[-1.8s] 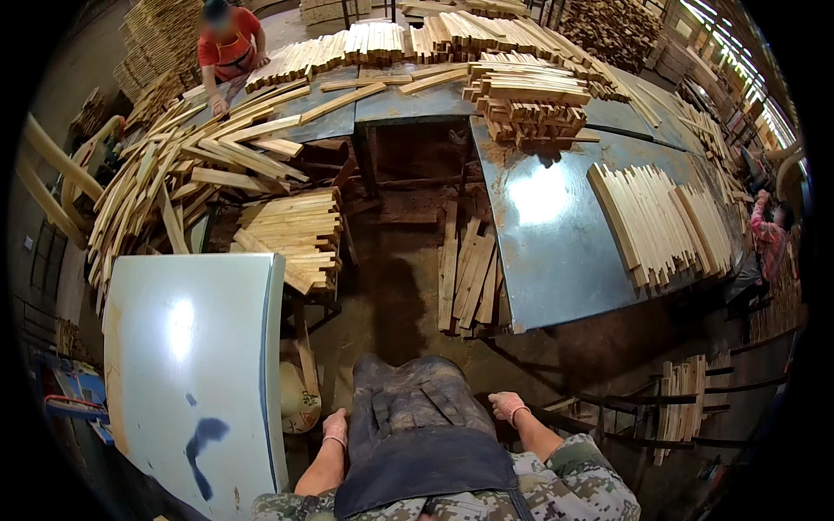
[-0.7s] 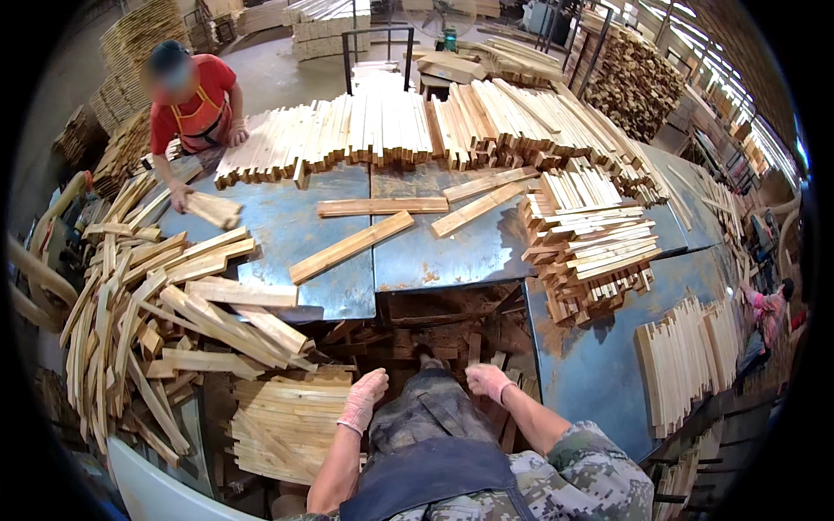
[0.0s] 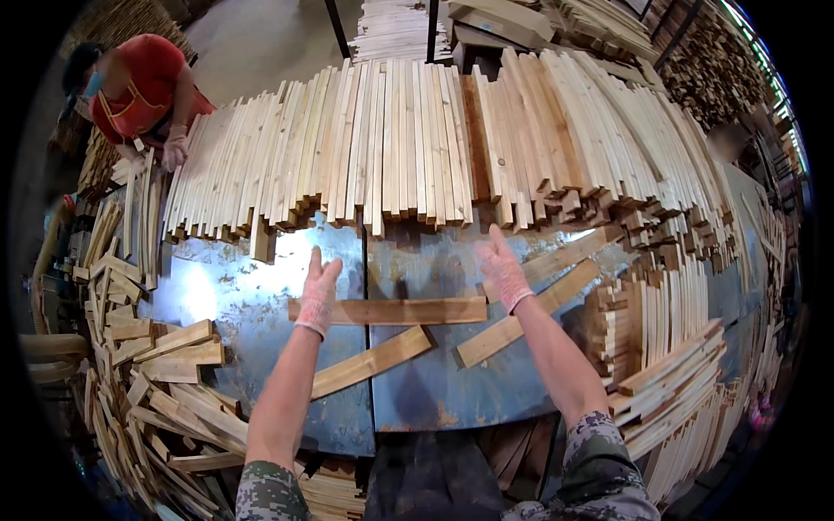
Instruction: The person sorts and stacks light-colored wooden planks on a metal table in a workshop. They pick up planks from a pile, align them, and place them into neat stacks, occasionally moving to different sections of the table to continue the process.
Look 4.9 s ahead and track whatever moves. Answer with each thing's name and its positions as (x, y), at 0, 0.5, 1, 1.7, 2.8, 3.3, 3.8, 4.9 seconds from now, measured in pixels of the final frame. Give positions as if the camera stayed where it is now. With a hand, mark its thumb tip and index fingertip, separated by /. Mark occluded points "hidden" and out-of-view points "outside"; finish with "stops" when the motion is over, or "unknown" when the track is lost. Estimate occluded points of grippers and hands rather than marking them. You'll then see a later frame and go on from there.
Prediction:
bundle of pale wooden strips: (397, 141) (398, 142) (401, 202) (377, 300) outside outside outside outside
left hand: (339, 262)/(320, 254) (339, 200)/(338, 202) (329, 258)/(331, 259) (345, 363)/(335, 335) outside outside unknown
right hand: (476, 246)/(489, 234) (451, 199)/(467, 195) (470, 242)/(461, 241) (464, 319)/(457, 304) outside outside outside unknown

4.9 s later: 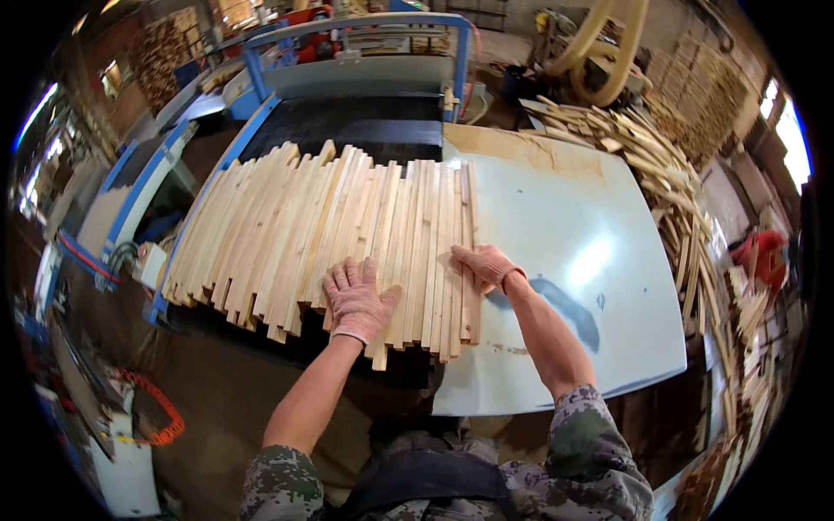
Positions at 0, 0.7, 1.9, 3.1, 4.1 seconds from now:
bundle of pale wooden strips: (414, 254) (389, 250) (384, 242) (388, 248) (388, 248)
small bunch of pale wooden strips: hidden (479, 265) (502, 256) (478, 266) (478, 266)
left hand: (398, 289)/(365, 258) (428, 304)/(415, 266) (421, 334)/(415, 292) (189, 256)/(161, 241) (241, 360)/(251, 360)
right hand: (456, 254)/(468, 263) (459, 248)/(480, 215) (474, 250)/(487, 244) (453, 290)/(468, 273) (429, 292)/(450, 280)

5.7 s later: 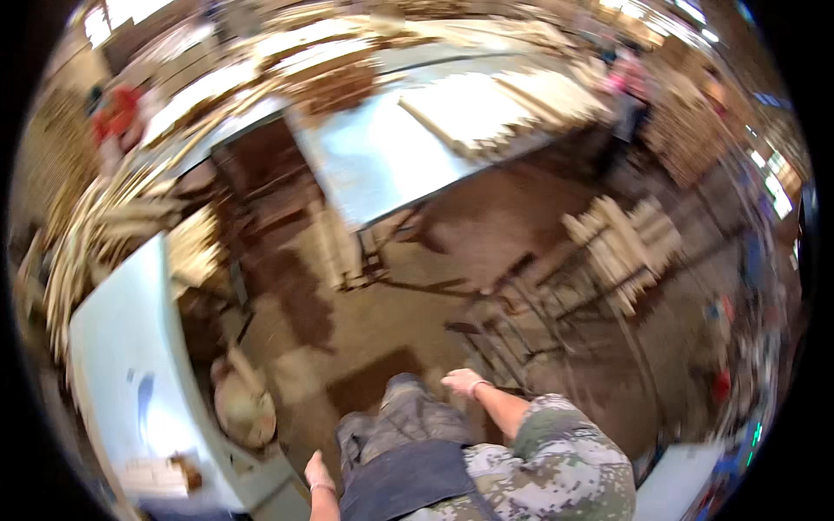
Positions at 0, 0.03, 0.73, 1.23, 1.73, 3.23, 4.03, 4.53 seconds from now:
bunch of wide wooden boards: (335, 245) (335, 245) (335, 245) (335, 245) (335, 245) (365, 238) (355, 232) (351, 236)
left hand: (327, 443)/(333, 445) (320, 443)/(329, 445) (280, 369)/(285, 377) (280, 314)/(284, 323) (250, 286)/(248, 294) (326, 251)/(325, 261) (334, 235)/(327, 246) (321, 235)/(326, 242)
right hand: (457, 389)/(461, 386) (453, 390)/(456, 389) (412, 381)/(417, 384) (386, 344)/(389, 354) (350, 288)/(358, 296) (387, 244)/(404, 248) (368, 237)/(366, 246) (356, 239)/(357, 251)

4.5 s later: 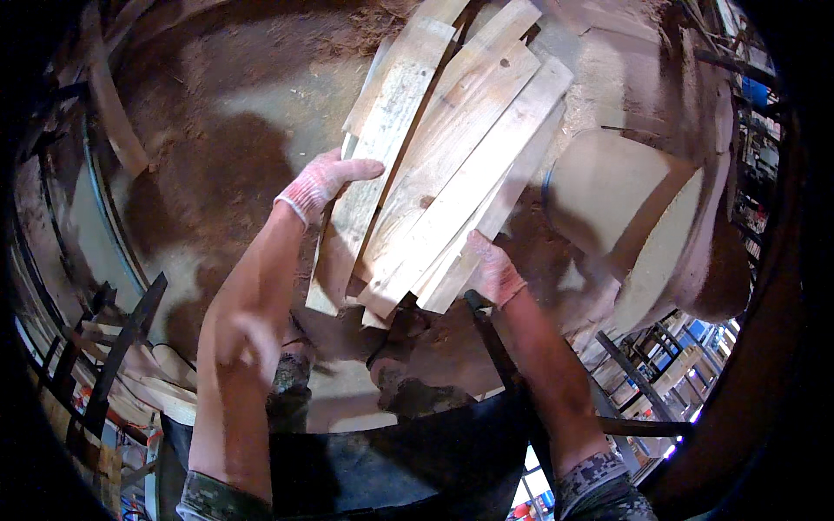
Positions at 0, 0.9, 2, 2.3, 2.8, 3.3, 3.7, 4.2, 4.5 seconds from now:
bunch of wide wooden boards: (443, 169) (446, 156) (443, 164) (434, 163) (426, 108) (484, 13) hidden hidden hidden
left hand: (377, 166)/(375, 161) (399, 207)/(399, 205) (394, 226)/(385, 176) (389, 229)/(382, 191) (400, 285)/(371, 225) outside/(386, 383) unknown
right hand: (469, 228)/(442, 218) (470, 218)/(440, 216) (439, 251)/(421, 230) (450, 257)/(426, 236) (489, 296)/(450, 265) (587, 429)/(547, 383) unknown

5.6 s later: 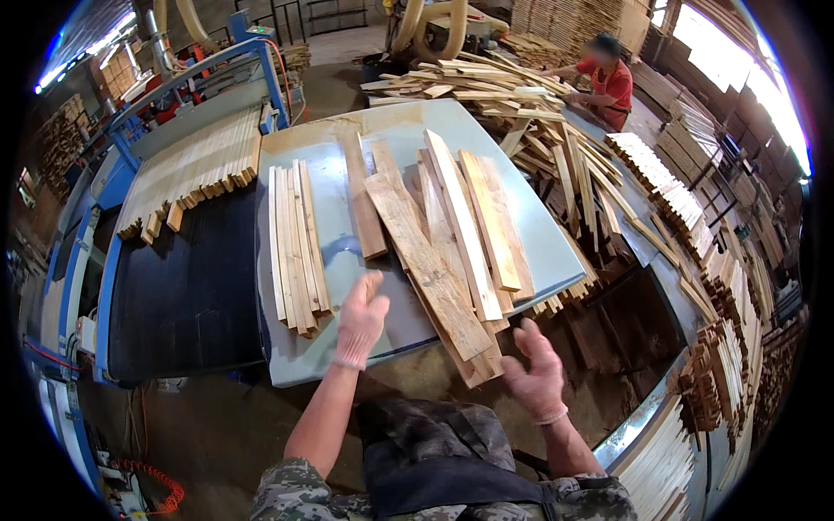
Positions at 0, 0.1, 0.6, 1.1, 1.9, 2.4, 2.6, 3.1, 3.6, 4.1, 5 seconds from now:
small bunch of pale wooden strips: (297, 245) (297, 245) (297, 245) (297, 245) (297, 245) (297, 245) (292, 241) (282, 245) (284, 246) (286, 246) (280, 242)
light wooden plank: (364, 195) (364, 195) (359, 187) (385, 205) (355, 254) (348, 239) (320, 237) (303, 237) (303, 237) (303, 237) hidden
wooden plank with markings: (426, 264) (426, 264) (424, 229) (438, 210) (420, 198) (361, 218) (333, 218) (314, 231) (314, 231) (314, 231) hidden
left hand: (383, 298)/(376, 276) (380, 269)/(361, 249) (372, 228)/(345, 212) (417, 240)/(377, 210) (376, 290)/(364, 270) (373, 277)/(363, 268) (310, 255)/(283, 231) (308, 269)/(267, 241) (308, 266)/(269, 241) (313, 264)/(272, 239) (303, 262)/(268, 239)
right hand: (497, 362)/(515, 328) (458, 363)/(473, 315) (470, 302)/(478, 267) (444, 279)/(458, 239) (435, 252)/(449, 216) (361, 286)/(382, 272) (328, 281)/(355, 261) (419, 232)/(445, 212) (443, 229)/(465, 232) (437, 249)/(458, 213) (422, 287)/(448, 252)

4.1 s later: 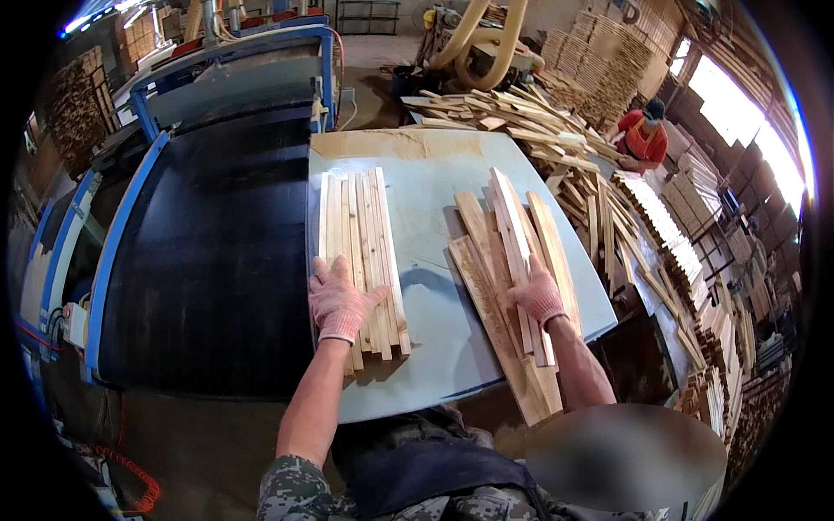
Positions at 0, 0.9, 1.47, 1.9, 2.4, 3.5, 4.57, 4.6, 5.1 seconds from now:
bunch of wide wooden boards: (511, 280) (511, 280) (511, 280) (511, 280) (511, 280) (511, 280) (511, 280) (511, 280) (514, 298)
left hand: (385, 295)/(335, 260) (369, 289)/(328, 257) (370, 293)/(332, 260) (371, 292)/(334, 260) (371, 292)/(335, 260) (366, 293)/(329, 260) stops
right hand: (510, 293)/(530, 260) (492, 327)/(517, 296) (515, 400)/(539, 361) (549, 338)/(549, 312) (441, 324)/(454, 291) (539, 302)/(553, 276) (474, 336)/(499, 307) (487, 345)/(515, 314) (509, 390)/(537, 358)

